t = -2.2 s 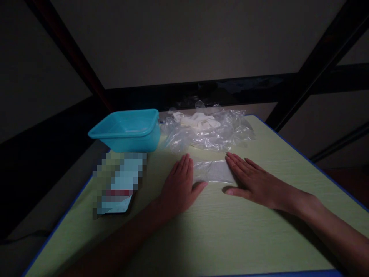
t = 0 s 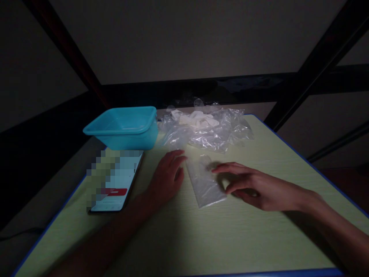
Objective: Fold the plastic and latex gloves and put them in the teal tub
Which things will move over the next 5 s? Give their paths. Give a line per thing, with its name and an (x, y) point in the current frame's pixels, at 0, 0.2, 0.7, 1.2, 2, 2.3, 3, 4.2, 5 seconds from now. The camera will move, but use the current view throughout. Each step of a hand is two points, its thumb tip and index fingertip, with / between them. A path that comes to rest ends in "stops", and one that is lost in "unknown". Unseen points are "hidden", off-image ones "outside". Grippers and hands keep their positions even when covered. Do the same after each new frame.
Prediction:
folded clear plastic glove: (206, 182) (208, 182) (206, 182) (206, 182) (206, 179) (207, 182) (206, 185) (204, 167) (204, 165)
left hand: (180, 168)/(189, 161) (192, 184)/(201, 188) (196, 194)/(203, 201) (199, 195)/(203, 201) (202, 192)/(202, 194) (203, 192)/(204, 194) (198, 195)/(198, 192) (189, 181)/(193, 158) (191, 175)/(189, 158)
right hand: (234, 192)/(226, 202) (227, 197)/(225, 203) (224, 200)/(228, 206) (222, 197)/(230, 207) (225, 202)/(218, 191) (221, 197)/(208, 184) (219, 194)/(209, 190) (206, 167)/(215, 173) (205, 165)/(211, 167)

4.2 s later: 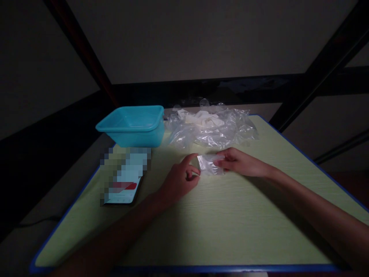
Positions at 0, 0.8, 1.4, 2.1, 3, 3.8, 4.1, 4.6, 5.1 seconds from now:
left hand: (195, 178)/(200, 156) (197, 173)/(196, 156) (195, 171)/(199, 161) (207, 190)/(207, 167) (208, 191)/(208, 167) (209, 193)/(206, 166) stops
right hand: (213, 164)/(221, 170) (212, 162)/(217, 165) (213, 161)/(216, 165) (214, 162)/(214, 161) (208, 175)/(202, 158) (207, 177)/(202, 158) (207, 176)/(204, 158) (207, 176)/(205, 158) (210, 182)/(208, 157)

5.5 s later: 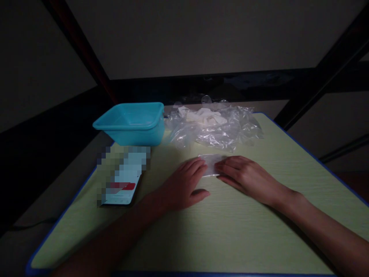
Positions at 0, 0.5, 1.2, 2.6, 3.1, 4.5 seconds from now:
folded clear plastic glove: (210, 165) (211, 164) (212, 163) (216, 178) (216, 178) (216, 174)
left hand: (209, 193)/(211, 169) (208, 193)/(211, 169) (208, 193)/(211, 168) (207, 173)/(203, 175) (210, 173)/(205, 174) (208, 170)/(204, 153)
right hand: (218, 177)/(215, 173) (225, 172)/(215, 170) (225, 168)/(218, 166) (217, 165)/(222, 171) (218, 164)/(222, 171) (219, 160)/(222, 166)

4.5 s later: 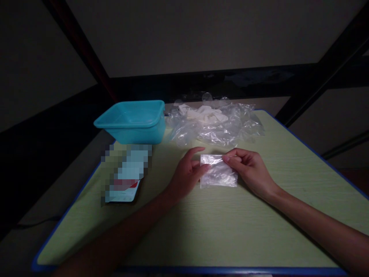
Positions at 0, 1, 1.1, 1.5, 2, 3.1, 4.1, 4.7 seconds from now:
folded clear plastic glove: (219, 171) (219, 174) (220, 173) (218, 168) (217, 158) (217, 162) (223, 176) (224, 177)
left hand: (210, 167)/(206, 151) (207, 166)/(210, 159) (208, 167)/(211, 159) (208, 170)/(210, 158) (211, 168)/(204, 147) (208, 162)/(204, 164) (196, 163)/(204, 149) (143, 132)/(135, 129)
right hand: (222, 157)/(224, 163) (220, 159)/(224, 166) (221, 157)/(224, 165) (223, 155)/(224, 161) (220, 158)/(218, 158) (235, 148)/(212, 157) (220, 168)/(216, 155) (219, 168)/(216, 157)

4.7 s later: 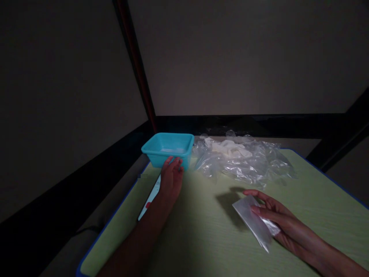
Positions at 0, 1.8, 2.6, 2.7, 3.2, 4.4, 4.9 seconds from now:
folded clear plastic glove: (255, 220) (210, 158) (170, 144) (169, 146) (170, 149) stops
teal plastic tub: (169, 150) (180, 153) (180, 151) stops
left hand: (178, 160)/(174, 157) (185, 161)/(186, 168) stops
right hand: (250, 209)/(244, 195) (212, 154)/(212, 148) (180, 146)/(174, 139) (179, 147)/(174, 140) (177, 148)/(174, 142) (173, 148)/(171, 140) (174, 147)/(171, 148)

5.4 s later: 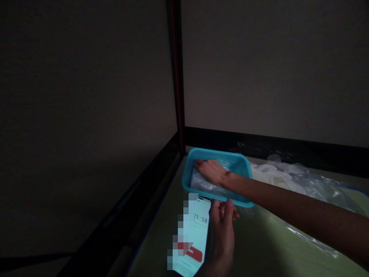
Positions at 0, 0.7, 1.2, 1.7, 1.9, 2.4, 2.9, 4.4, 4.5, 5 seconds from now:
white latex glove: (269, 175) (269, 175) (269, 175) hidden hidden hidden hidden (269, 177) (268, 176) outside
left hand: (230, 196)/(230, 205) (231, 196)/(230, 207) (230, 195)/(230, 207) (231, 195)/(230, 204) (231, 195)/(230, 205) (229, 191)/(230, 199) (230, 188)/(229, 198) (281, 237)/(281, 245) (281, 237)/(281, 245) (282, 240)/(280, 240)
right hand: (200, 170)/(197, 174) (199, 182)/(199, 174) (202, 181)/(199, 175) (215, 170)/(207, 170) (221, 172)/(210, 175) (226, 182)/(213, 181) (245, 181)/(232, 182) (270, 187)/(265, 182) (269, 182)/(265, 176) outside

